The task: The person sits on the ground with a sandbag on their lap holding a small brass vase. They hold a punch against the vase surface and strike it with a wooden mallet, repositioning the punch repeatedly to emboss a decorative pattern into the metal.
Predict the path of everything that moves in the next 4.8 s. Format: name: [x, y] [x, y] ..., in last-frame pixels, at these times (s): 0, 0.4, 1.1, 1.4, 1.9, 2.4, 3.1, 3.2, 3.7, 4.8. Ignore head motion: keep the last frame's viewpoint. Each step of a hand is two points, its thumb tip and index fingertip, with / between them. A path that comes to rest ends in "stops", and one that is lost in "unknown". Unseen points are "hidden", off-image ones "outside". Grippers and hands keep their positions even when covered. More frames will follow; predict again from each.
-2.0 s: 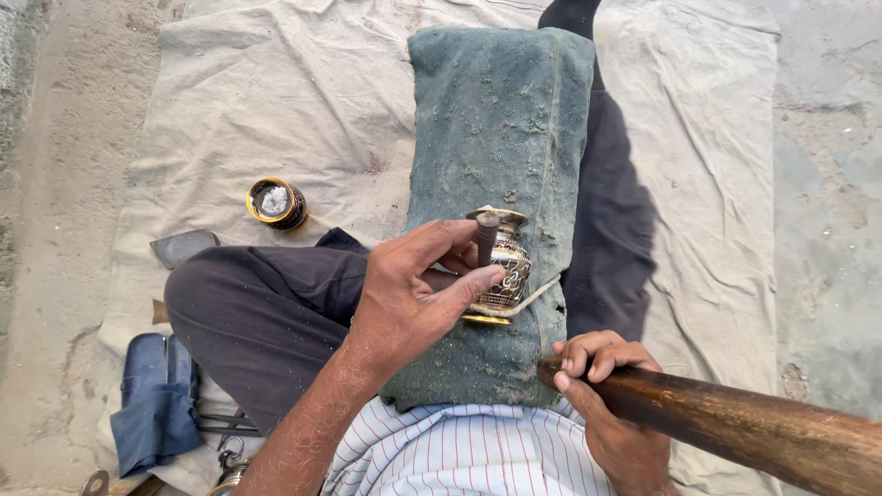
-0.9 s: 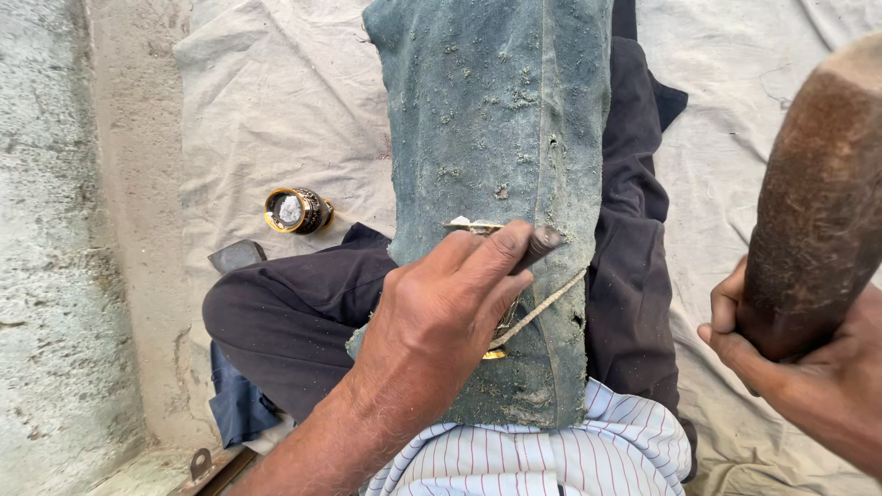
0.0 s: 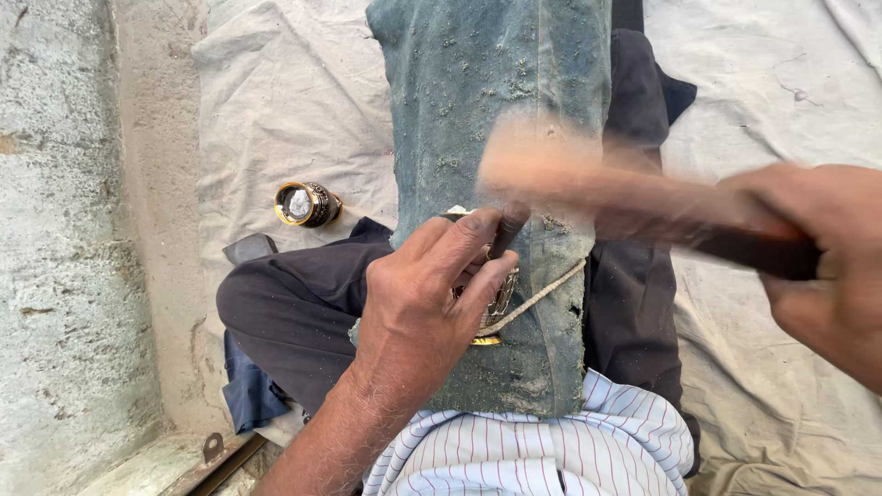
wooden mallet: [648, 204] [790, 122] [712, 142] [681, 180] [693, 244] [754, 222] [823, 199] [707, 244] [707, 264] [758, 251]
metal punch: [506, 231] [505, 238] [507, 240] [508, 243] [508, 249] [515, 251] [520, 251] [516, 253] [510, 254] [509, 250]
left hand: [512, 265]/[500, 217] [511, 263]/[503, 209] [511, 267]/[506, 213] [510, 267]/[506, 211] [509, 273]/[508, 218] [506, 279]/[515, 223] [507, 284]/[521, 225] [504, 284]/[519, 227] [503, 286]/[523, 224] [495, 283]/[517, 218]
right hand: [731, 244]/[707, 186] [735, 250]/[724, 180] [777, 253]/[751, 198] [766, 265]/[747, 207] [785, 292]/[768, 251] [789, 301]/[795, 269] [746, 290]/[763, 248] [754, 294]/[764, 250] [769, 322]/[783, 278] [839, 294]/[860, 260]

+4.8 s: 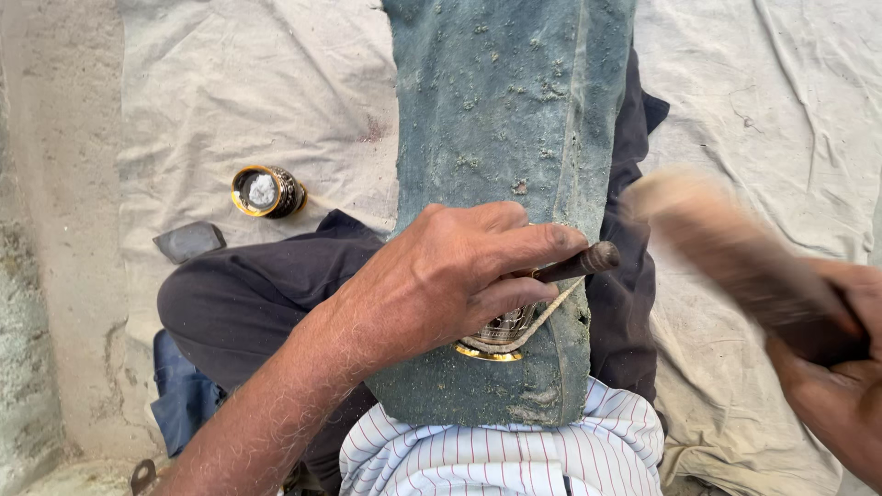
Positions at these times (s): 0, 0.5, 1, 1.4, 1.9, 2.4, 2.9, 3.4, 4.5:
wooden mallet: [744, 269] [846, 221] [733, 274] [750, 275] [794, 249] [803, 228] [837, 300] [728, 255] [806, 300]
metal punch: [568, 267] [563, 262] [558, 270] [560, 271] [557, 264] [551, 263] [557, 248] [567, 263] [520, 294]
left hand: [549, 301]/[580, 235] [546, 296]/[573, 234] [547, 299]/[580, 235] [544, 302]/[582, 239] [536, 300]/[571, 237] [534, 299]/[568, 234] [548, 291]/[570, 221] [551, 293]/[578, 235] [525, 322]/[523, 267]
right hand: [816, 311]/[830, 281] [823, 340]/[804, 316] [782, 343]/[780, 316] [778, 317]/[794, 283] [786, 316]/[808, 276] [783, 299]/[800, 263] [750, 320]/[784, 285] [765, 318]/[771, 304] [705, 366]/[736, 338]

